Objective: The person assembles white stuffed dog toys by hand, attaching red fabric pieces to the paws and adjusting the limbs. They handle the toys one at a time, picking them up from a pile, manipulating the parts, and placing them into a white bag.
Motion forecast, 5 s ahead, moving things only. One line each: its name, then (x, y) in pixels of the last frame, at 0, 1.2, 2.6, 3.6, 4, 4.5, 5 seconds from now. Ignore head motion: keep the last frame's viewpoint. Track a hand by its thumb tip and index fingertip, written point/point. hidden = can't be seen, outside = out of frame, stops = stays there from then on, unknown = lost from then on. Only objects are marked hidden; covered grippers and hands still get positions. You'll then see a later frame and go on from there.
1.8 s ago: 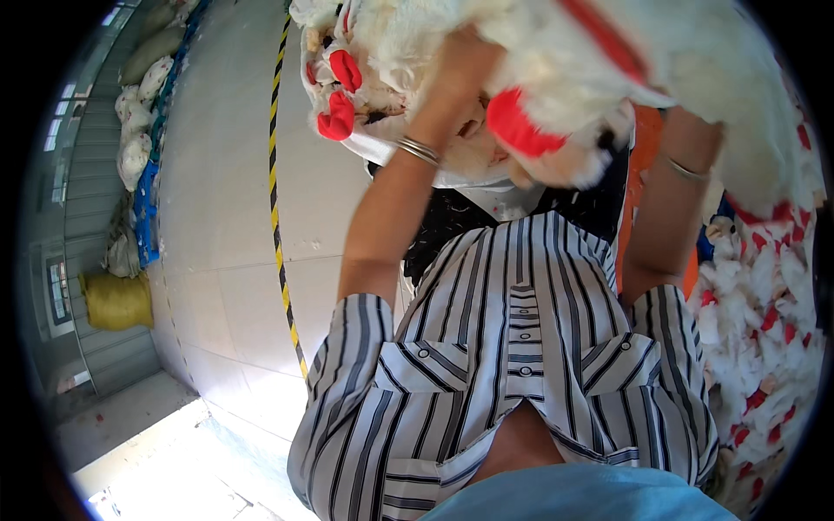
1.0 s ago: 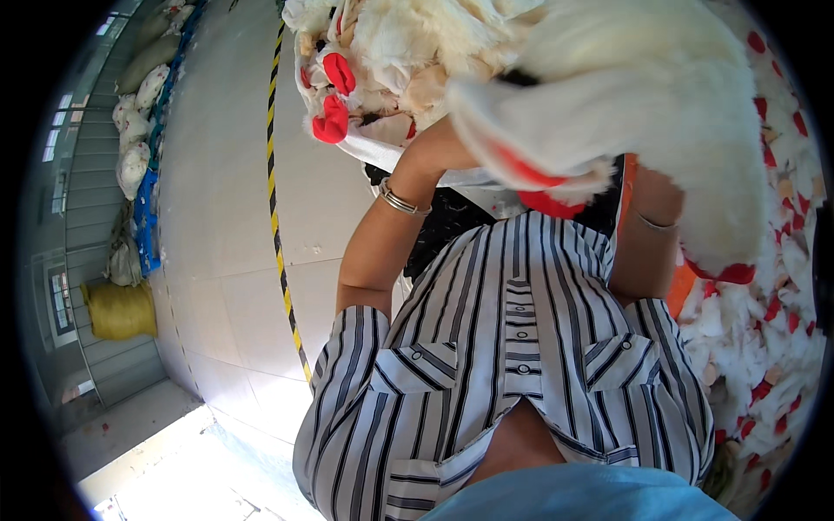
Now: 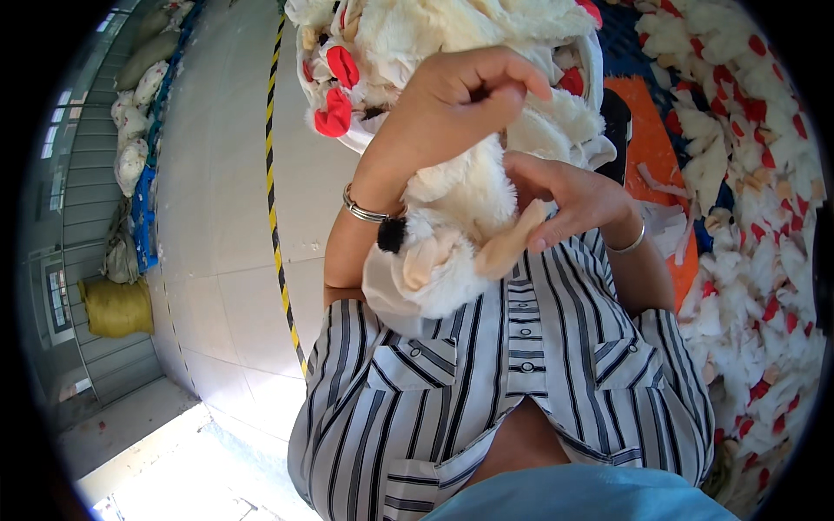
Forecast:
white plush toy skin with red paws: (463, 215) (544, 157) (518, 110) (523, 143) (516, 140) (519, 140) (525, 69)
left hand: (514, 90)/(537, 94) (533, 198)/(537, 136) (358, 46)/(356, 47) (516, 119)/(511, 87) (509, 53)/(495, 54) (517, 51)/(515, 53) outside
right hand: (529, 248)/(489, 184) (614, 37)/(594, 20) outside outside (552, 96)/(547, 104) (542, 100)/(523, 101) outside

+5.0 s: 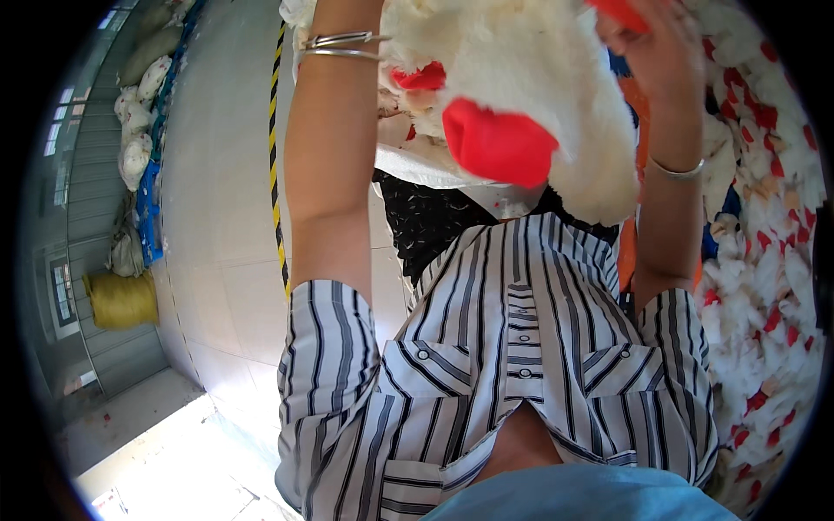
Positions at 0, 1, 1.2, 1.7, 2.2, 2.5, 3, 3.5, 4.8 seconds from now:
white plush toy skin with red paws: (528, 78) (535, 88) (514, 84) (551, 144) (555, 147) (558, 147) (562, 154) (557, 155) (552, 157)
left hand: outside outside outside (532, 130)/(543, 87) (541, 108)/(542, 87) (547, 99)/(552, 79) (556, 113)/(555, 102) (541, 101)/(530, 95) (546, 99)/(546, 91)
right hand: outside (581, 56)/(582, 45) (546, 159)/(548, 127) (556, 118)/(551, 101) (598, 72)/(579, 66) (606, 84)/(587, 70) (598, 91)/(596, 81) (622, 101)/(605, 83) (569, 99)/(566, 77)

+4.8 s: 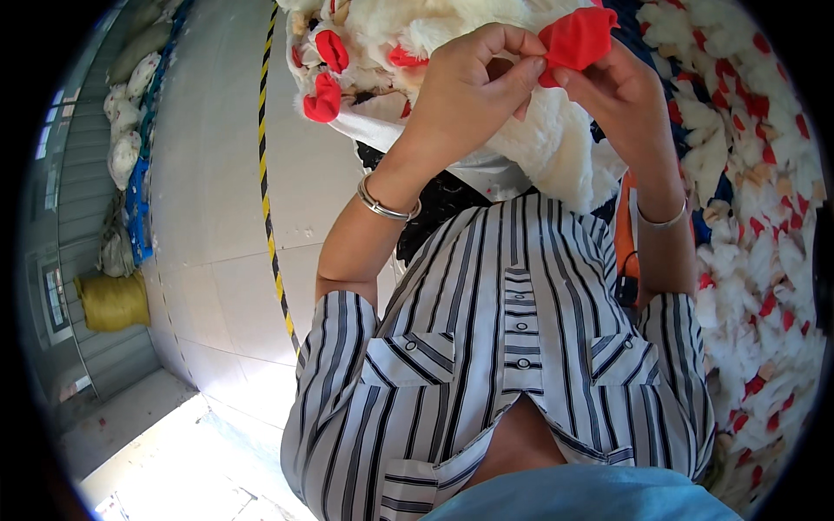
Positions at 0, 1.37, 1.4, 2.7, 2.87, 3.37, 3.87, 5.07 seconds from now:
white plush toy skin with red paws: (547, 130) (550, 108) (550, 108) (518, 115) (522, 121) (527, 131) (539, 142) (535, 130)
left hand: (539, 70)/(539, 63) (527, 30)/outside (517, 28)/outside (469, 58)/(472, 37) (482, 63)/(486, 39) (526, 91)/(531, 71) (523, 107)/(531, 95) unknown
right hand: (562, 72)/(559, 51) (651, 37)/(639, 20) (661, 37)/(648, 21) (543, 84)/(552, 52) (550, 77)/(562, 54) (555, 70)/(548, 52) (558, 96)/(544, 80) (683, 31)/(684, 17)

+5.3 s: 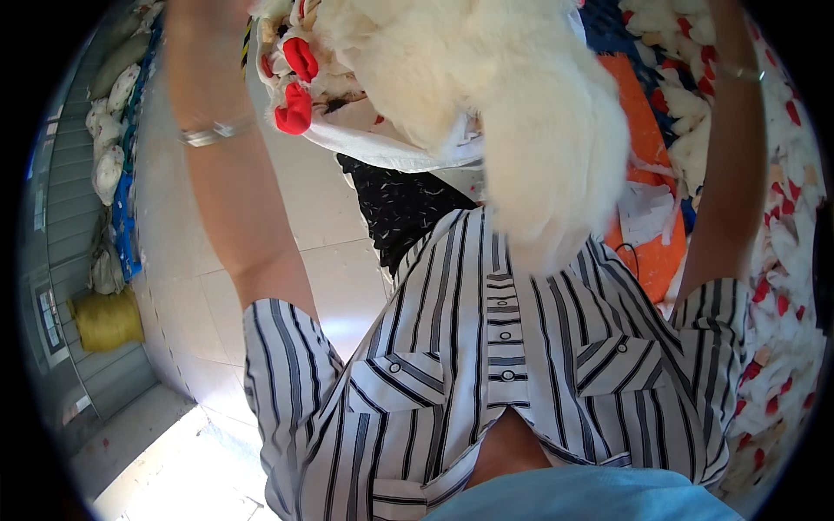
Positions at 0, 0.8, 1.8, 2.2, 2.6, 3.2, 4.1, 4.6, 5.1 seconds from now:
white plush toy skin with red paws: (502, 85) (501, 87) (510, 83) (518, 106) hidden hidden hidden hidden hidden
white plush toy skin with red paws: hidden hidden hidden hidden (477, 43) (472, 40) (530, 84) (496, 116) (480, 125)
left hand: outside (433, 184)/(429, 142) (495, 113)/(476, 111) (525, 175)/(519, 183) (400, 110)/(410, 119) (455, 136)/(461, 144) (413, 77)/(407, 46) (177, 101)/(206, 99) (219, 121)/(234, 153)
right hand: (613, 6)/outside (560, 132)/(560, 133) (540, 105)/(535, 103) (573, 118)/(558, 113) (735, 114)/(730, 86) (508, 65)/(496, 48) (696, 18)/outside unknown

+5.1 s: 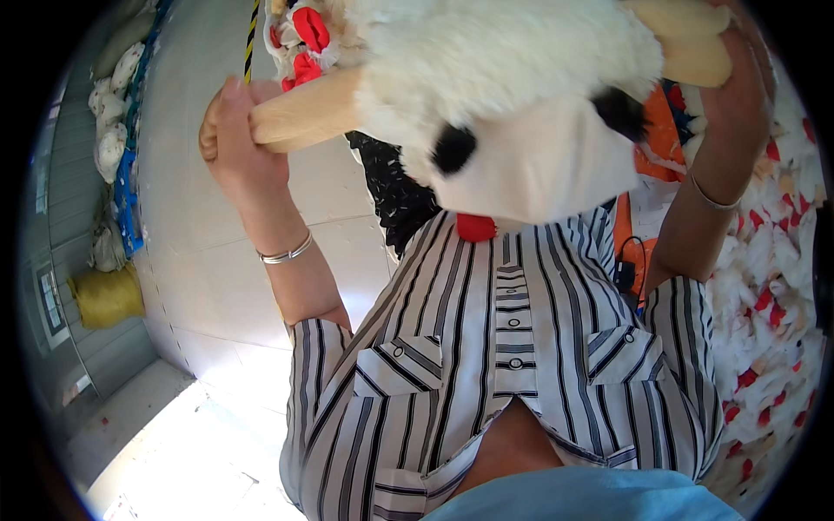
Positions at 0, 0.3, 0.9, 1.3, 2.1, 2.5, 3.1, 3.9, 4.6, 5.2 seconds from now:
white plush toy skin with red paws: (515, 104) (506, 115) (521, 123) (528, 128) (490, 104) (486, 110) (493, 101) (499, 38) (503, 57) (499, 61)
left hand: (220, 96)/(236, 130) (325, 69)/(323, 89) (492, 87)/(494, 69) (486, 106)/(490, 107) (406, 20)/(438, 16) (402, 9)/outside (351, 36)/outside unknown
right hand: (711, 24)/(709, 5) (680, 30)/(666, 21) outside (602, 34)/(603, 43) (650, 49)/(625, 51) (540, 110)/(549, 92) (567, 115)/(528, 96) unknown

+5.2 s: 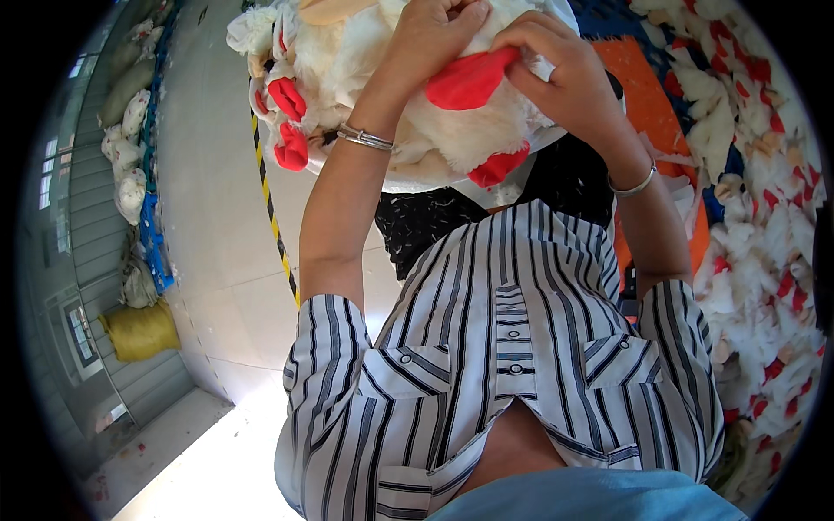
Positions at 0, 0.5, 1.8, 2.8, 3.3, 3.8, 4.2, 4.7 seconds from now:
white plush toy skin with red paws: (463, 104) (489, 101) (450, 82) (433, 49) (412, 88) (415, 88) (448, 85) (465, 84)
left hand: (486, 4)/(486, 14) (505, 54)/(504, 25) (412, 62)/(413, 43) (460, 81)/(460, 71) (118, 185)/(113, 174) outside (413, 147)/(398, 130) (345, 119)/(363, 124)
right hand: (507, 64)/(499, 49) (579, 57)/(568, 36) (493, 138)/(510, 126) (489, 71)/(471, 75) (759, 65)/(730, 49) unknown

